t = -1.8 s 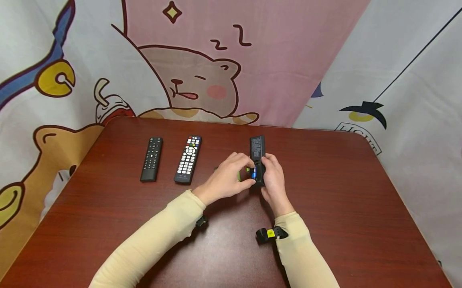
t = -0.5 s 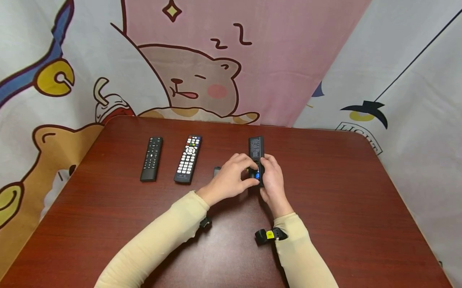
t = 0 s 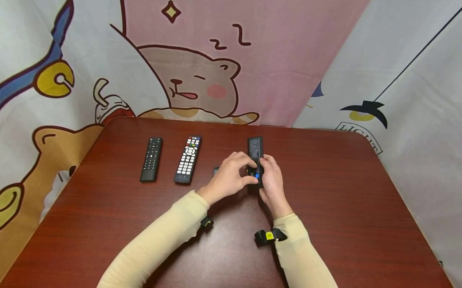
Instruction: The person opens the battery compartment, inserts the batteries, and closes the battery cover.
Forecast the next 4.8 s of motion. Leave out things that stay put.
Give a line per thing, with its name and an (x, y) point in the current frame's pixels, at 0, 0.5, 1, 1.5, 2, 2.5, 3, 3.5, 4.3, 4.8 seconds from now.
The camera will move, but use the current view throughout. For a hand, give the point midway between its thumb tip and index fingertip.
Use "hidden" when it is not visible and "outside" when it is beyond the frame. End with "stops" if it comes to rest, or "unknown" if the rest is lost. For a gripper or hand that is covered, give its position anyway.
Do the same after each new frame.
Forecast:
left hand: (263, 174) (262, 174) (257, 175) (255, 175) (256, 174) (255, 175) (248, 170) (237, 170) (228, 175) (227, 176)

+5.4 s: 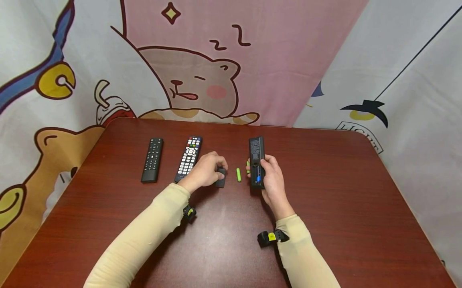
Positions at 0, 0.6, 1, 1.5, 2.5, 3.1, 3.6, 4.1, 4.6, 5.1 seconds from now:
black remote with label on its back: (257, 162) (256, 162) (257, 162) (258, 162) (262, 162) (268, 162) (271, 161) stops
blue and black battery: (258, 176) (258, 177) (259, 177) (259, 176) (264, 175) (269, 174) stops
left hand: (230, 174) (237, 171) (235, 174) (228, 175) (245, 176) (257, 180) (262, 181) (263, 182) (261, 183) (262, 177)
right hand: (266, 158) (265, 158) (266, 158) (267, 157) (271, 157) (277, 157) stops

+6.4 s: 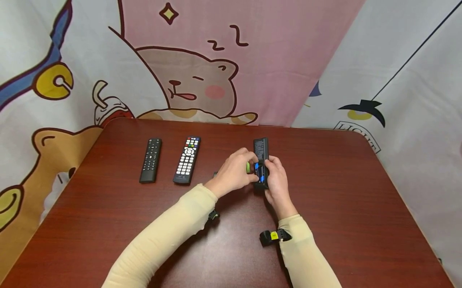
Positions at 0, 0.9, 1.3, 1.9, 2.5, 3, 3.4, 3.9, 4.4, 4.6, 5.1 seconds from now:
left hand: (264, 171) (266, 172) (269, 176) (270, 174) (270, 174) (267, 170) (266, 170) (257, 169) (243, 169) (238, 170) (230, 173)

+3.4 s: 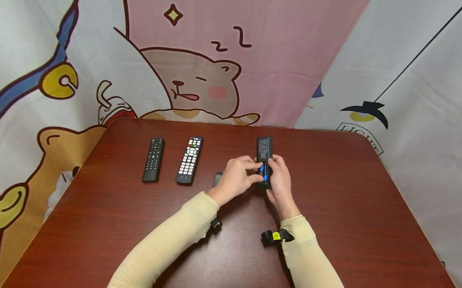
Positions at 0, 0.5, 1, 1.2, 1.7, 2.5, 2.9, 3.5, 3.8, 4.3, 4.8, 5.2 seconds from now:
blue and black battery: (263, 172) (263, 172) (263, 172) (263, 172) (263, 173) (262, 172) (262, 172) (261, 173) (260, 173) (257, 174) stops
black battery cover: (217, 178) (217, 178) (217, 178) (217, 178) (217, 178) (220, 181) (221, 180) (220, 182) (221, 182) (228, 178) (238, 175) (246, 175)
left hand: (268, 171) (259, 169) (245, 169) (241, 170) (232, 173) (228, 178) (229, 180) (228, 179) (229, 175) (235, 169) (245, 167) (252, 166)
right hand: (273, 156) (274, 157) (275, 158) (274, 158) (274, 157) (273, 158) (274, 156) (272, 157) (270, 158) (269, 159) (266, 159) (263, 160)

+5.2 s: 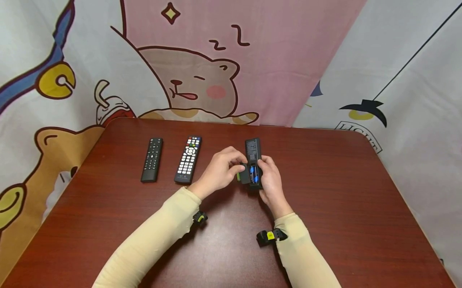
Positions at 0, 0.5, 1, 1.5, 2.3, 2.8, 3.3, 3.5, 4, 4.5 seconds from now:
black remote with label on its back: (254, 162) (253, 160) (254, 159) (254, 159) (253, 160) (257, 159) (265, 160) (267, 160) (273, 160) (277, 161)
black battery cover: (245, 174) (252, 177) (253, 177) (254, 176) (254, 178) (258, 175) (266, 176) (268, 175) (275, 175) hidden
left hand: (251, 165) (257, 166) (259, 166) (260, 166) (257, 164) (252, 163) (240, 160) (237, 159) (227, 156) (214, 152)
right hand: (262, 159) (260, 159) (261, 158) (262, 156) (262, 157) (266, 156) (275, 156) (276, 156) (282, 157) (286, 157)

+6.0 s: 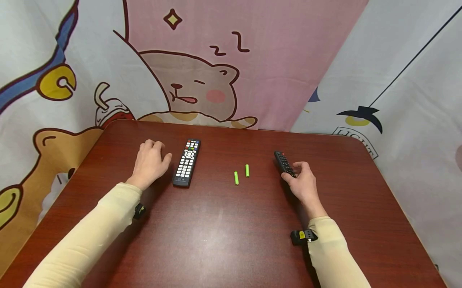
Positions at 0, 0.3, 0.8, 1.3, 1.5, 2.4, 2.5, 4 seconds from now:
slim black remote with small buttons: (152, 160) (152, 160) (154, 151) (152, 152) (153, 152) (160, 151) (163, 150) (200, 150)
left hand: (170, 151) (165, 152) (160, 154) (158, 155) (158, 155) (164, 152) (166, 150) (199, 142)
right hand: (295, 169) (297, 170) (299, 171) (299, 173) (298, 174) (300, 172) (300, 172) (281, 166)

